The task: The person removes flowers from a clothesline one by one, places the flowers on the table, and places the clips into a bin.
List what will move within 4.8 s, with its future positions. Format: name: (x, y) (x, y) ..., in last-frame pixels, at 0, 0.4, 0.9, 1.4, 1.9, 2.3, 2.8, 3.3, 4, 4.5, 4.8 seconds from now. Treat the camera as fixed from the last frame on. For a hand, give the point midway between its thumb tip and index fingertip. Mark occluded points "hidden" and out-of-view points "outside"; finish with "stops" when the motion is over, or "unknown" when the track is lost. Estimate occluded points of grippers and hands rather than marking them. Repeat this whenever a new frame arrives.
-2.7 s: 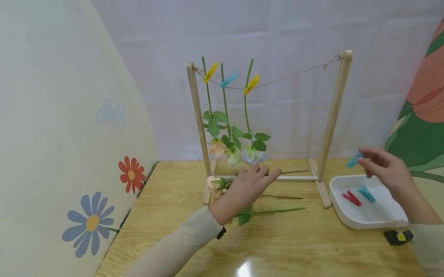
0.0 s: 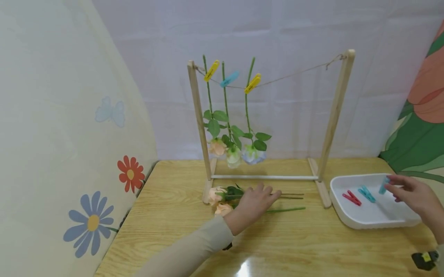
blue clothespin: (384, 185) (387, 190) (393, 192) (376, 195) (376, 195) (376, 195) (376, 195) (376, 195) hidden hidden hidden
left hand: (255, 195) (254, 197) (253, 197) (252, 193) (252, 180) (248, 166) (237, 146) (233, 132) (231, 118) (230, 111) (232, 108)
right hand: (370, 178) (373, 182) (377, 184) (371, 177) (356, 164) (347, 154) (334, 144) (318, 128) (297, 110) (287, 99) (281, 94)

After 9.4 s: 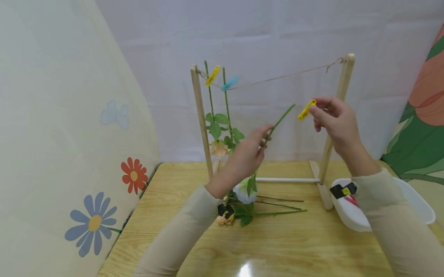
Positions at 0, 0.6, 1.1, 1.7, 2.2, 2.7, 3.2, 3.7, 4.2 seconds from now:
blue-white rose: (255, 171) (252, 177) (248, 181) (240, 181) (240, 183) (242, 185) (240, 185) (240, 186) (245, 188)
yellow clothespin: (307, 110) (324, 127) (329, 137) (340, 149) (352, 160) (366, 167) (377, 174) (387, 183) (393, 188)
left hand: (254, 136) (259, 150) (268, 159) (276, 167) (282, 175) (281, 181) (280, 185) (282, 188) (283, 192)
right hand: (294, 106) (312, 123) (317, 133) (327, 147) (341, 158) (351, 164) (366, 168) (377, 176) (378, 180)

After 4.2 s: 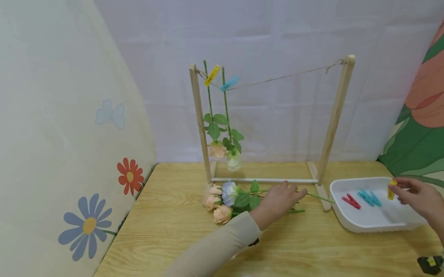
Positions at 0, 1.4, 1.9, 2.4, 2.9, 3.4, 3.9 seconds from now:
yellow clothespin: (392, 189) (393, 213) (393, 213) (393, 213) (393, 213) hidden hidden
left hand: (281, 193) (282, 201) (275, 183) (263, 170) (249, 159) (236, 139) (221, 121)

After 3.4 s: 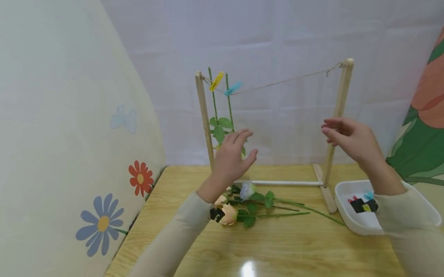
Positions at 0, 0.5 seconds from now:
left hand: (240, 141) (225, 124)
right hand: (307, 126) (295, 115)

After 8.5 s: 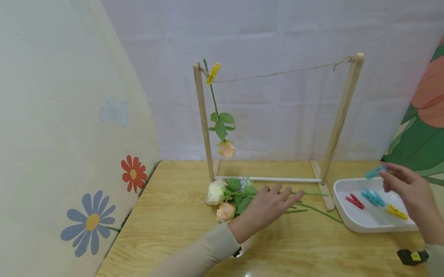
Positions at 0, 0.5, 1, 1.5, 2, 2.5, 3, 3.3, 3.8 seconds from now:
white rose: (241, 192) (243, 193) (245, 196) (245, 198) (246, 201) stops
blue clothespin: (375, 172) (381, 185) (385, 191) (384, 194) (371, 216) stops
left hand: (277, 192) (276, 196) (274, 200) (274, 204) (273, 205) (267, 193) (255, 180) (249, 174) (238, 162)
right hand: (363, 167) (366, 177) (367, 183) (363, 190) (361, 192) (347, 180) (334, 168) (328, 162) (315, 151)

